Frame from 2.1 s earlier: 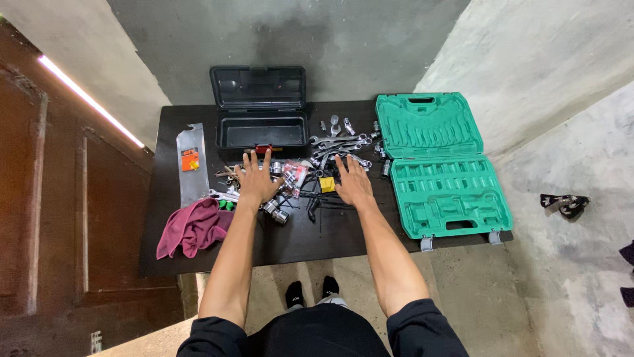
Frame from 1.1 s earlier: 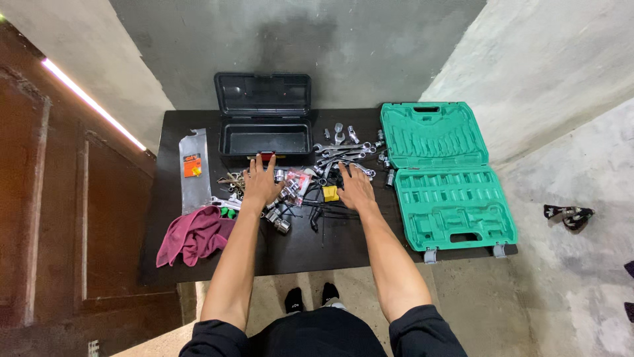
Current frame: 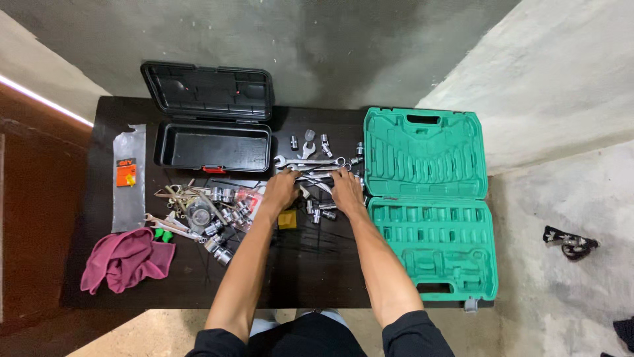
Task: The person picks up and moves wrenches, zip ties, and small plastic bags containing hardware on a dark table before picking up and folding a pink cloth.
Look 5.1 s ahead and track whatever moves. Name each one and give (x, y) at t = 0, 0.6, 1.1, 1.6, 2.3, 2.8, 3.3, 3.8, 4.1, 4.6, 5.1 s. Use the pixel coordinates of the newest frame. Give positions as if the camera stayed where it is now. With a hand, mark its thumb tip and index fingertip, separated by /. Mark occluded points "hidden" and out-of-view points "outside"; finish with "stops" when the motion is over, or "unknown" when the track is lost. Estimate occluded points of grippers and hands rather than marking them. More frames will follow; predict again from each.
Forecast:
black zip tie: hidden hidden (259, 190) (250, 201) (256, 204) (262, 204) (274, 207) (286, 193) (293, 172) (205, 157) (154, 134)
left hand: (296, 188)/(299, 173) (310, 184)/(314, 174) (235, 191)/(234, 188) (207, 201)/(217, 201) (199, 204)/(219, 201) (216, 204)/(232, 197) (233, 206)/(233, 198) (225, 190)/(237, 181) (230, 182)/(233, 171) (190, 170)/(188, 168) (139, 165)/(127, 158)
right hand: (336, 186)/(332, 173) (333, 176)/(332, 173) (287, 194)/(288, 191) (292, 207)/(288, 210) (306, 210)/(298, 207) (307, 207)/(302, 197) (317, 208)/(309, 202) (345, 193)/(342, 183) (350, 175)/(346, 166) (235, 139)/(232, 135) (147, 142)/(153, 145)

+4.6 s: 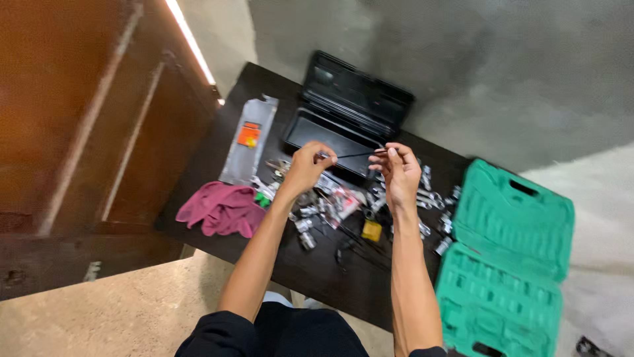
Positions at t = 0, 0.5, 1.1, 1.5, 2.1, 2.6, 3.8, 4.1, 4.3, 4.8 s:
clear plastic bag with orange label: (248, 140) (248, 140) (249, 120) (312, 128) (407, 196) (441, 215) (315, 132) (279, 116) (268, 106) (275, 107)
black zip tie: (355, 155) (299, 116) (308, 132) (409, 146) (528, 231) (498, 221) hidden hidden hidden hidden
left hand: (334, 160)/(332, 157) (268, 135)/(259, 125) (256, 137)/(229, 116) (306, 144)/(294, 111) (397, 204)/(404, 176) (422, 220)/(431, 193) (286, 139)/(293, 107) (270, 142)/(259, 116) (279, 150)/(271, 120) (284, 150)/(277, 121)
right hand: (392, 150)/(388, 146) (292, 120)/(293, 124) (314, 127)/(314, 131) (417, 147)/(416, 146) (538, 236)/(537, 234) (496, 226)/(497, 218) (366, 149)/(371, 136) (309, 124)/(311, 115) (306, 125)/(308, 116) (319, 138)/(329, 127)

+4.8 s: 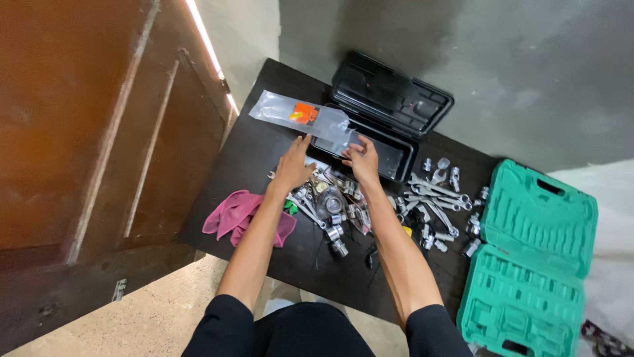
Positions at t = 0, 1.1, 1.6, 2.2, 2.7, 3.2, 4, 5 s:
black zip tie: hidden hidden hidden hidden hidden (489, 228) (511, 250) (517, 250)
left hand: (314, 165)/(307, 134) (423, 240)/(428, 230) (430, 226)/(436, 214) (421, 205)/(426, 200) (430, 208)/(431, 204) (468, 222)/(465, 220) (506, 249)/(494, 239) (510, 251)/(504, 240)
right hand: (350, 150)/(359, 137) (431, 244)/(436, 233) (448, 232)/(451, 225) (442, 209)/(445, 204) (452, 210)/(455, 208) (522, 237)/(514, 235) (522, 251)/(515, 243) (534, 253)/(522, 240)

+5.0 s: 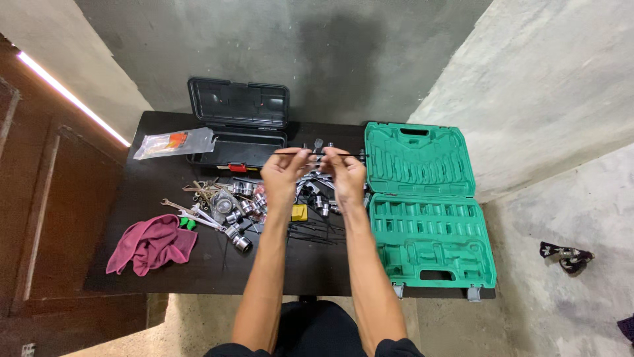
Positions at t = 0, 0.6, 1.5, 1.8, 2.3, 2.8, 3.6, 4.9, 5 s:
black zip tie: (317, 154) (311, 152) (311, 152) (313, 151) (314, 152) (299, 155) (227, 144) (213, 128) (204, 130)
left hand: (302, 152)/(302, 149) (288, 150)/(287, 147) (293, 152)/(288, 143) (279, 151)/(273, 144) (282, 153)/(275, 144) (280, 154)/(276, 149) (188, 151)/(190, 148) (200, 153)/(193, 118) (200, 153)/(194, 119)
right hand: (331, 152)/(326, 149) (351, 150)/(345, 151) (341, 152)/(335, 151) (349, 151)/(345, 151) (345, 152)/(340, 150) (323, 154)/(319, 155) (264, 133)/(266, 130) (236, 122)/(236, 120) (218, 127)/(220, 125)

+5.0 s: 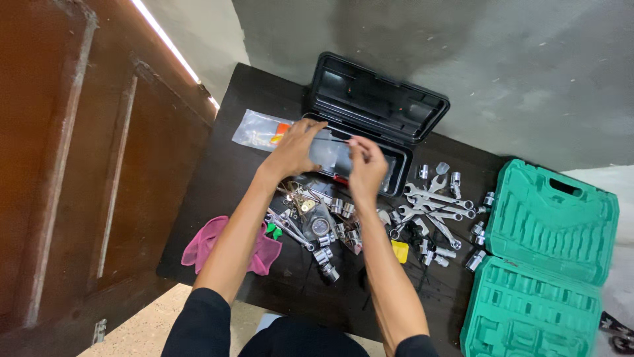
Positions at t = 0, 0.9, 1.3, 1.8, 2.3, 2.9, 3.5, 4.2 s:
black zip tie: (332, 140) (343, 153) hidden hidden hidden hidden hidden hidden
black zip tie: hidden hidden hidden hidden hidden (497, 259) (517, 311) (467, 347)
left hand: (319, 169)/(324, 122) (317, 167)/(327, 124) (337, 181)/(345, 125) (437, 235)/(449, 220) (453, 240)/(452, 238) (499, 262)/(493, 254) (491, 320)/(484, 309) (422, 339)/(430, 332)
right hand: (353, 142)/(354, 137) (348, 152)/(347, 144) (395, 179)/(391, 174) (482, 245)/(480, 236) (468, 249)/(470, 240) (497, 262)/(499, 260) (552, 311)/(543, 304) outside/(499, 340)

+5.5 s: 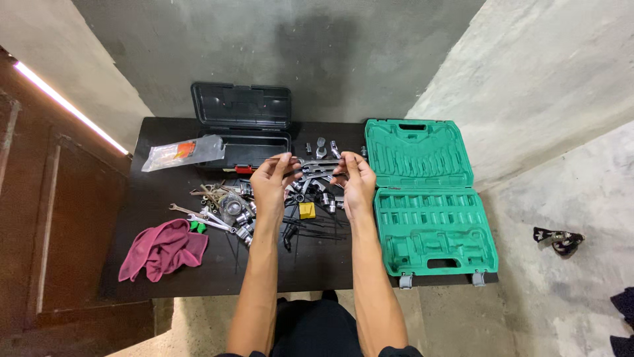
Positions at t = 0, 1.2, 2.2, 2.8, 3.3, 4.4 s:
black zip tie: (317, 160) (326, 168) (322, 174) (322, 173) (313, 169) (329, 164)
left hand: (285, 156)/(291, 156) (293, 170)/(285, 162) (318, 176)/(314, 170) (306, 170)/(304, 168) (283, 168)/(281, 168) (297, 168)/(282, 160)
right hand: (350, 156)/(341, 155) (360, 168)/(351, 166) (337, 174)/(327, 168) (347, 173)/(345, 173) (358, 169)/(355, 166) (361, 165)/(357, 154)

